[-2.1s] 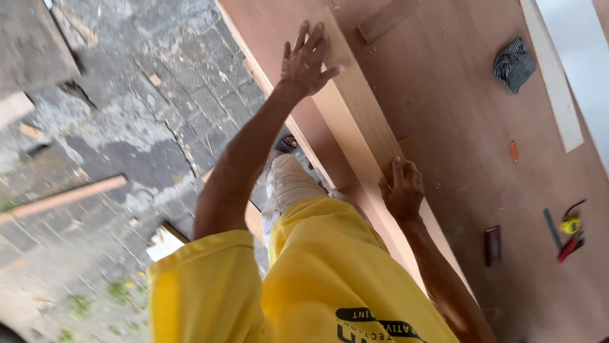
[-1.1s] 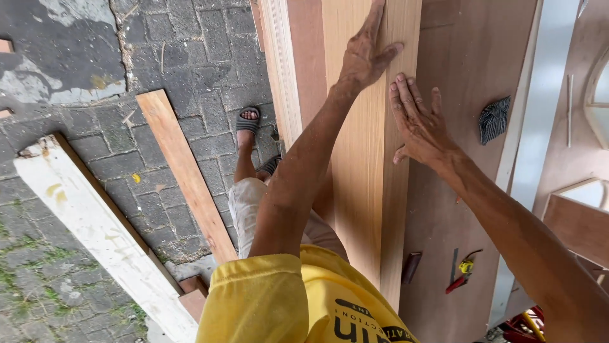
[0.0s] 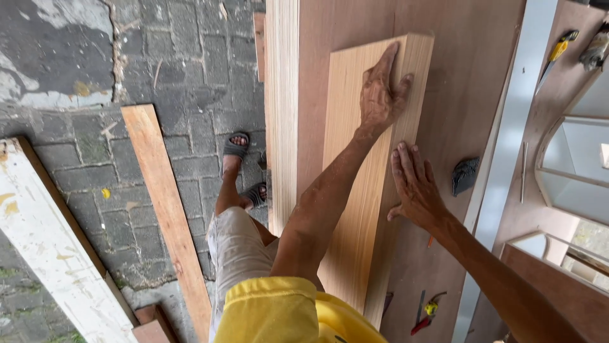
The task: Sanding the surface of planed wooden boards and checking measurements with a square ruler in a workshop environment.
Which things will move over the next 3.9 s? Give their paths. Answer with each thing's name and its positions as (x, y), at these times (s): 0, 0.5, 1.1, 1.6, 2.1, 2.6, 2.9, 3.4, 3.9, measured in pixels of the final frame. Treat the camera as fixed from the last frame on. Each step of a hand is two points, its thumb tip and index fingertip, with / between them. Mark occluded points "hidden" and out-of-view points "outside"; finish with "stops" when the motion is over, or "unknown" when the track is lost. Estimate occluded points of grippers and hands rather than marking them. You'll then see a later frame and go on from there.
long light wood-grain board: (366, 214) (369, 210) (368, 245) (377, 281) (366, 307) (365, 316) (367, 298) (372, 282) (361, 313)
left hand: (411, 70)/(393, 39) (416, 59)/(402, 34) (383, 129)/(400, 126) (368, 166)/(393, 120) (372, 145)/(390, 117) (376, 143)/(391, 114) (376, 150)/(392, 121) (376, 154)/(397, 125) (355, 216)/(379, 214)
right hand: (389, 224)/(394, 153) (389, 226)/(393, 157) (386, 220)/(386, 153) (360, 258)/(377, 238) (344, 334)/(371, 323) (346, 342)/(374, 333) (342, 298)/(370, 291) (336, 237)/(373, 229) (338, 230)/(383, 230)

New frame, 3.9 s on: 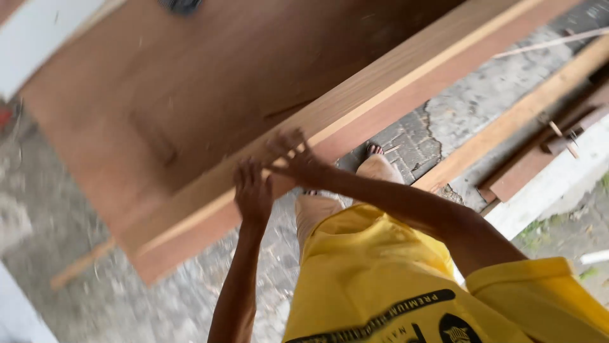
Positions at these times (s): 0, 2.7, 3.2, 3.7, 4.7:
long light wood-grain board: (357, 100) (448, 35) (431, 56) (392, 76) (337, 117)
right hand: (291, 178)/(260, 162) outside outside/(523, 0) (476, 21)/(491, 12) (364, 105)/(392, 49)

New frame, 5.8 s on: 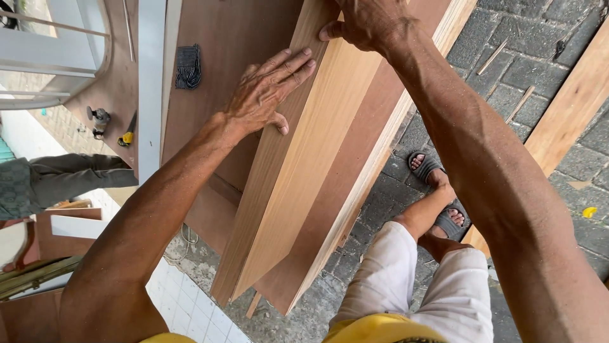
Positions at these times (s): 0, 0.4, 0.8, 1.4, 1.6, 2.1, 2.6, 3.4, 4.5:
long light wood-grain board: (319, 105) (326, 86) outside outside outside outside outside outside outside
left hand: (286, 139)/(312, 64) (289, 139)/(311, 65) (297, 114)/(302, 57) (318, 112)/(310, 60) (342, 68)/(323, 10) outside outside outside outside
right hand: (320, 36)/(339, 23) (316, 12)/outside outside outside outside outside outside outside unknown

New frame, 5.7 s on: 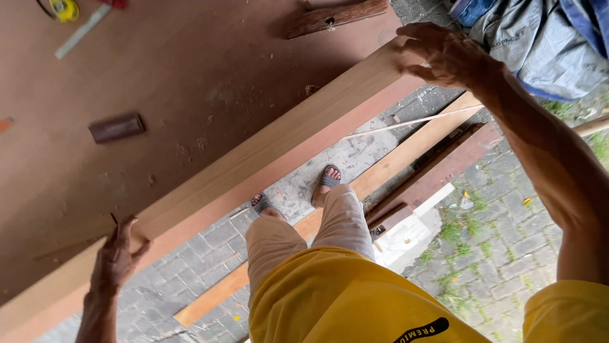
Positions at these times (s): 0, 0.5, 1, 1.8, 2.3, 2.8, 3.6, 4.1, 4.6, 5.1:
long light wood-grain board: (205, 189) (192, 196) (172, 204) (176, 211) (230, 179) (240, 182) (321, 150) (324, 149) (278, 166) (230, 201)
left hand: (150, 243)/(133, 217) (154, 240)/(150, 211) (147, 242)/(143, 211) (177, 233)/(144, 219) (240, 167)/(208, 169) (293, 155)/(271, 171) (404, 75)/(374, 102) (403, 73)/(374, 102) (355, 97)/(324, 117) (354, 103)/(328, 124)

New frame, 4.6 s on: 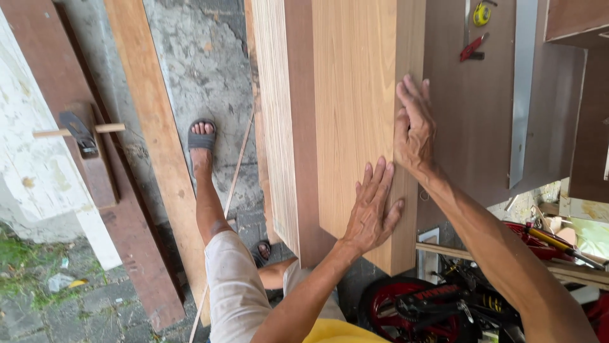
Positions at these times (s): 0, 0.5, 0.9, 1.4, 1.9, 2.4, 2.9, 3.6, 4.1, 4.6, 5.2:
long light wood-grain board: (371, 86) outside outside outside outside outside outside outside outside outside outside
left hand: (401, 204)/(393, 166) (398, 201)/(387, 166) (411, 193)/(392, 155) outside outside outside outside outside outside outside outside
right hand: (404, 111)/(397, 86) outside outside outside outside outside outside outside outside outside outside

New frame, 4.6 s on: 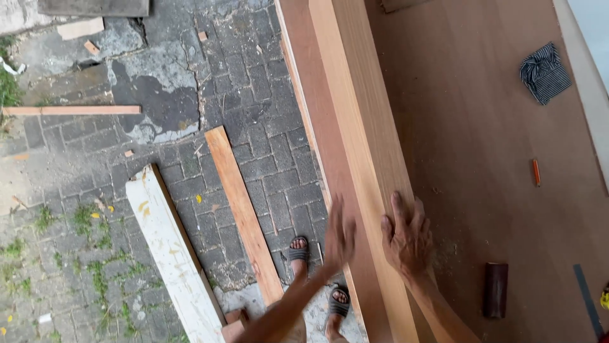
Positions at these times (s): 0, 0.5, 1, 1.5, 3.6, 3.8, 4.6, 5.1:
long light wood-grain board: (392, 219) (383, 177) (383, 176) (381, 174) (383, 173) (375, 186) (383, 222) (384, 206)
left hand: (353, 222)/(342, 197) (362, 16)/outside (362, 27)/outside (366, 20)/outside unknown

